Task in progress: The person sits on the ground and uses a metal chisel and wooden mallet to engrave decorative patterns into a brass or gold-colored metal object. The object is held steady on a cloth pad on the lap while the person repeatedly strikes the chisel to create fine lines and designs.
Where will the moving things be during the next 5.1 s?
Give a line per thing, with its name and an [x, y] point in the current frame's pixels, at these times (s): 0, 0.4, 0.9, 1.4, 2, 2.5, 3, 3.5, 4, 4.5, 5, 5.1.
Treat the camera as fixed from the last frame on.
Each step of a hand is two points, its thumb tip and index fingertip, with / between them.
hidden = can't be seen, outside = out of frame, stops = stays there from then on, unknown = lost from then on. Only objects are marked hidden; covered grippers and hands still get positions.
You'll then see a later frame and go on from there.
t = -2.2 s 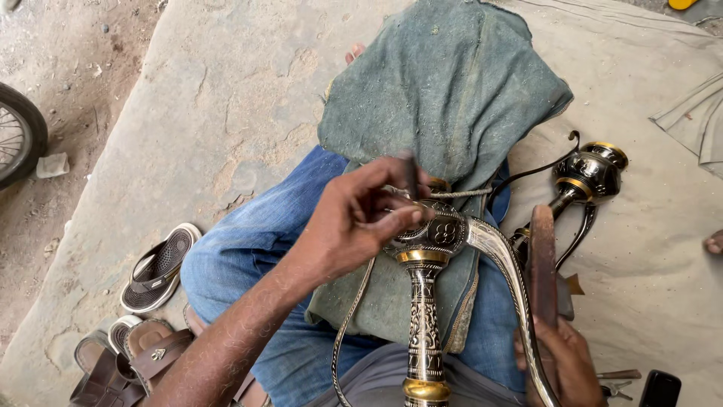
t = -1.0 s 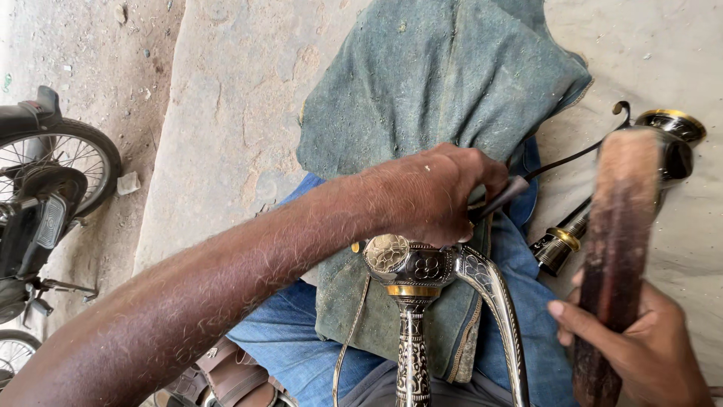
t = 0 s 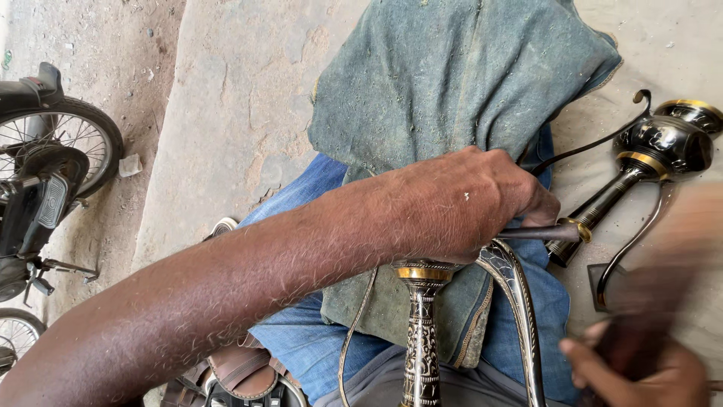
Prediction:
small metal chisel: [533, 233] [532, 244] [528, 197] [520, 199] [465, 185] [506, 204] [523, 241] [503, 259] [447, 171] [424, 189] [418, 197] [425, 202]
wooden mallet stick: [661, 294] [677, 319] [681, 333] [685, 216] [708, 72] [667, 177] [678, 333] [613, 312] outside [674, 39] [722, 36] outside
left hand: [504, 215]/[556, 213] [499, 243]/[532, 246] [478, 214]/[509, 196] [471, 212]/[518, 186] [458, 225]/[453, 183] [475, 225]/[506, 195] [495, 229]/[533, 227] [488, 230]/[521, 242] [440, 213]/[442, 167] [430, 231]/[419, 176] [429, 238]/[414, 186] [432, 242]/[421, 188]
right hand: [578, 336]/[597, 330] [568, 357]/[586, 352] [603, 353]/[625, 340] [634, 290]/[666, 240] [640, 162]/[655, 145] [653, 271]/[671, 257] [601, 338]/[622, 335] [579, 354]/[598, 333] [646, 273]/[659, 245] [657, 156]/[649, 115] [674, 164]/[662, 113] [682, 179]/[668, 126]

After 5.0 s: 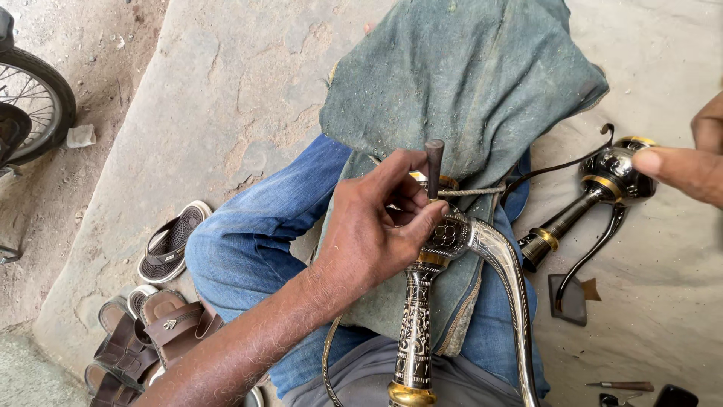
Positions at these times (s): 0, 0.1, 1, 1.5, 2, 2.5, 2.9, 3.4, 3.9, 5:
small metal chisel: [434, 174] [442, 178] [500, 221] [496, 250] [421, 175] [410, 201] [401, 205] [419, 211] [463, 216] [459, 234]
wooden mallet stick: [674, 78] [684, 79] [658, 281] [580, 315] [700, 177] [559, 153] [552, 158] [543, 164] [688, 189] [637, 359]
left hand: [440, 212]/[431, 163] [444, 216]/[440, 164] [472, 220]/[515, 202] [488, 226]/[528, 234] [426, 209]/[423, 167] [423, 226]/[404, 188] [421, 227]/[398, 198] [432, 238]/[414, 209] [445, 244]/[463, 199] [444, 248]/[481, 221]
right hand: [630, 180]/[624, 136] [635, 193]/[628, 148] [577, 330]/[593, 322] [549, 340]/[569, 325] [611, 269]/[634, 236] [614, 186]/[610, 140] [626, 189]/[613, 137] [634, 230]/[606, 187] [622, 288]/[648, 269] [608, 324]/[635, 337]

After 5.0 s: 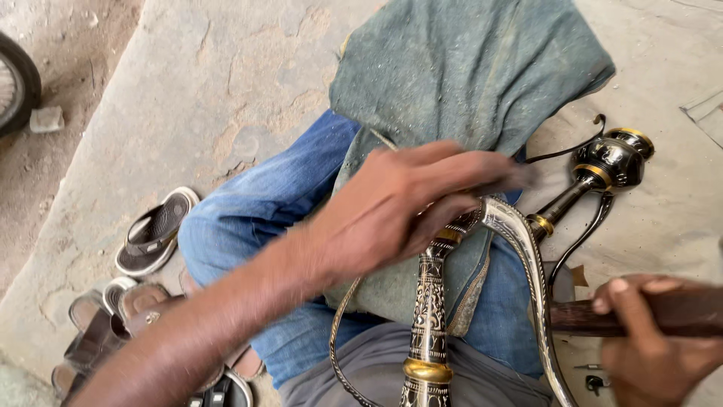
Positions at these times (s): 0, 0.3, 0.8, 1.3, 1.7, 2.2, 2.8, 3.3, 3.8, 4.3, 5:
small metal chisel: [502, 184] [424, 195] [458, 196] [497, 196] [511, 209] [527, 250] [536, 224] [541, 240] [535, 223] [478, 188] [478, 192]
wooden mallet stick: [644, 315] [697, 285] [547, 193] [610, 179] [637, 220] [672, 340] [619, 271] [653, 286] [616, 251] outside [604, 158]
left hand: [485, 199]/[526, 169] [445, 215]/[426, 185] [447, 213]/[427, 196] [477, 224]/[494, 183] [482, 233]/[518, 192] [508, 233]/[541, 236] [517, 211]/[566, 211] [539, 215]/[570, 230] [509, 204]/[556, 203] [476, 215]/[485, 172] [473, 218]/[476, 185]
right hand: [617, 284]/[643, 295] [631, 271]/[648, 257] [680, 219]/[675, 195] [613, 260]/[636, 231] [620, 275]/[636, 269] [586, 302]/[596, 300] [550, 300]/[574, 287] [546, 277]/[567, 270] [561, 286]/[588, 275] [631, 279]/[655, 268] [656, 246]/[669, 212]

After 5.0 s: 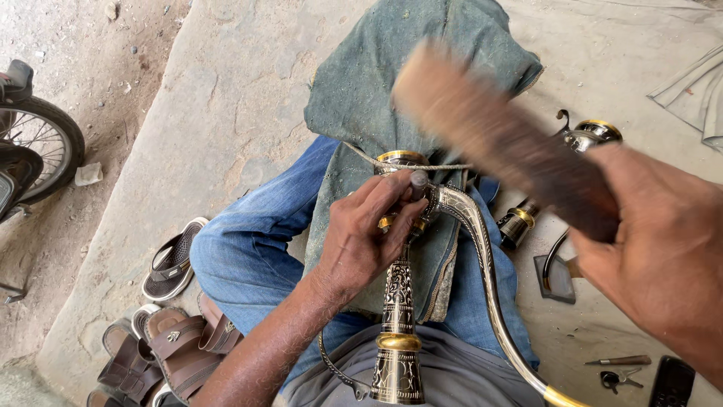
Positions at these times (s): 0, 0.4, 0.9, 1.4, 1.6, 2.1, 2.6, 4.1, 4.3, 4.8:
small metal chisel: [417, 187] [450, 189] [469, 195] [477, 199] [476, 206] [458, 186] [398, 187] [467, 187] [367, 152] [379, 145]
wooden mallet stick: [520, 147] [658, 157] [641, 291] [586, 237] [531, 224] [583, 198] [546, 185] [552, 205] [628, 274] [606, 258]
left hand: [417, 209]/[413, 180] [432, 214]/[447, 181] [445, 216]/[477, 190] [456, 189]/[497, 184] [458, 190]/[497, 189] [440, 208]/[463, 171] [421, 201]/[405, 173] [450, 206]/[471, 176] [383, 180]/[378, 155] [382, 176]/[381, 144]
right hand: [578, 217]/[580, 185] [577, 236]/[600, 206] [558, 270]/[577, 267] [531, 270]/[548, 253] [520, 273]/[534, 256] [554, 256]/[569, 224] [594, 239]/[599, 204] [569, 265]/[582, 239] [567, 277]/[582, 269] [566, 287]/[581, 260]

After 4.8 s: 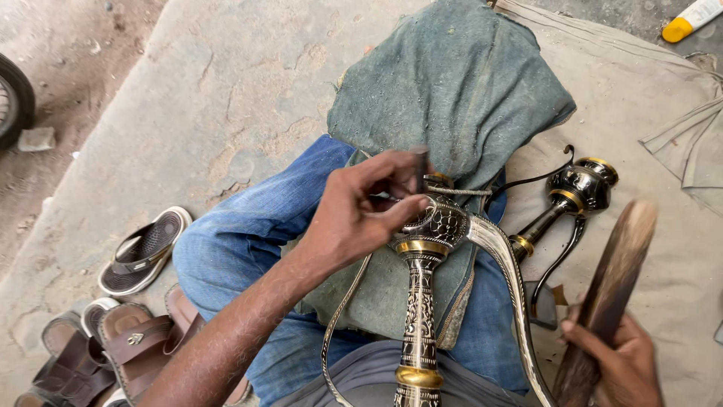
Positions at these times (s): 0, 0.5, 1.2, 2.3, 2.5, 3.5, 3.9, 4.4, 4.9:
small metal chisel: [419, 174] [463, 183] [475, 186] [462, 191] [447, 198] [355, 183] [425, 196] [468, 202] [474, 205]
wooden mallet stick: [606, 303] [652, 258] [691, 295] [601, 186] [703, 230] [673, 237] [621, 266] [673, 279] [602, 190]
left hand: [419, 207]/[420, 173] [450, 215]/[473, 164] [454, 216]/[475, 169] [445, 216]/[460, 177] [434, 222]/[445, 183] [377, 209]/[365, 179] [425, 225]/[426, 196] [454, 226]/[479, 185] [456, 223]/[485, 183]
right hand: [566, 328]/[579, 301] [598, 300]/[616, 280] [636, 251]/[645, 225] [628, 253]/[637, 226] [636, 225]/[658, 189] [608, 254]/[633, 248] [586, 309]/[598, 281] [594, 284]/[618, 253] [555, 265]/[576, 258]

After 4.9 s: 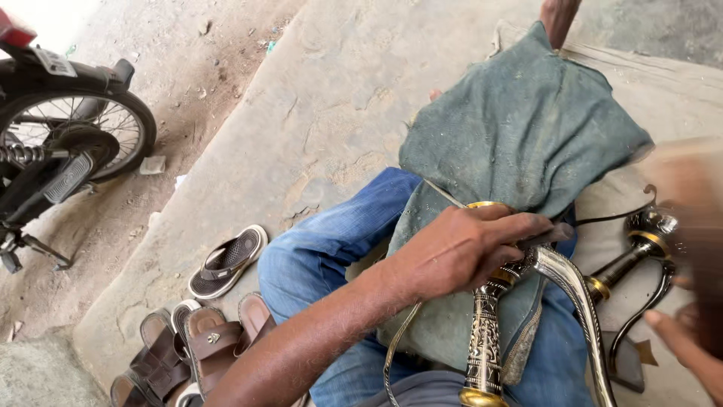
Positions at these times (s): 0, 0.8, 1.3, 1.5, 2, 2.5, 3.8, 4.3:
small metal chisel: [542, 239] [560, 275] [557, 279] [552, 272] [540, 252] [499, 240] [513, 235] [548, 255]
wooden mallet stick: [695, 232] outside outside outside outside outside [715, 220] outside
left hand: [523, 255]/[554, 218] [545, 268]/[589, 263] [537, 257]/[570, 262] [535, 271]/[541, 257] [515, 267]/[553, 237] [495, 262]/[496, 228] [512, 261]/[513, 218] [522, 272]/[552, 242]
right hand: [639, 311]/[665, 305] [675, 350]/[694, 357] unknown

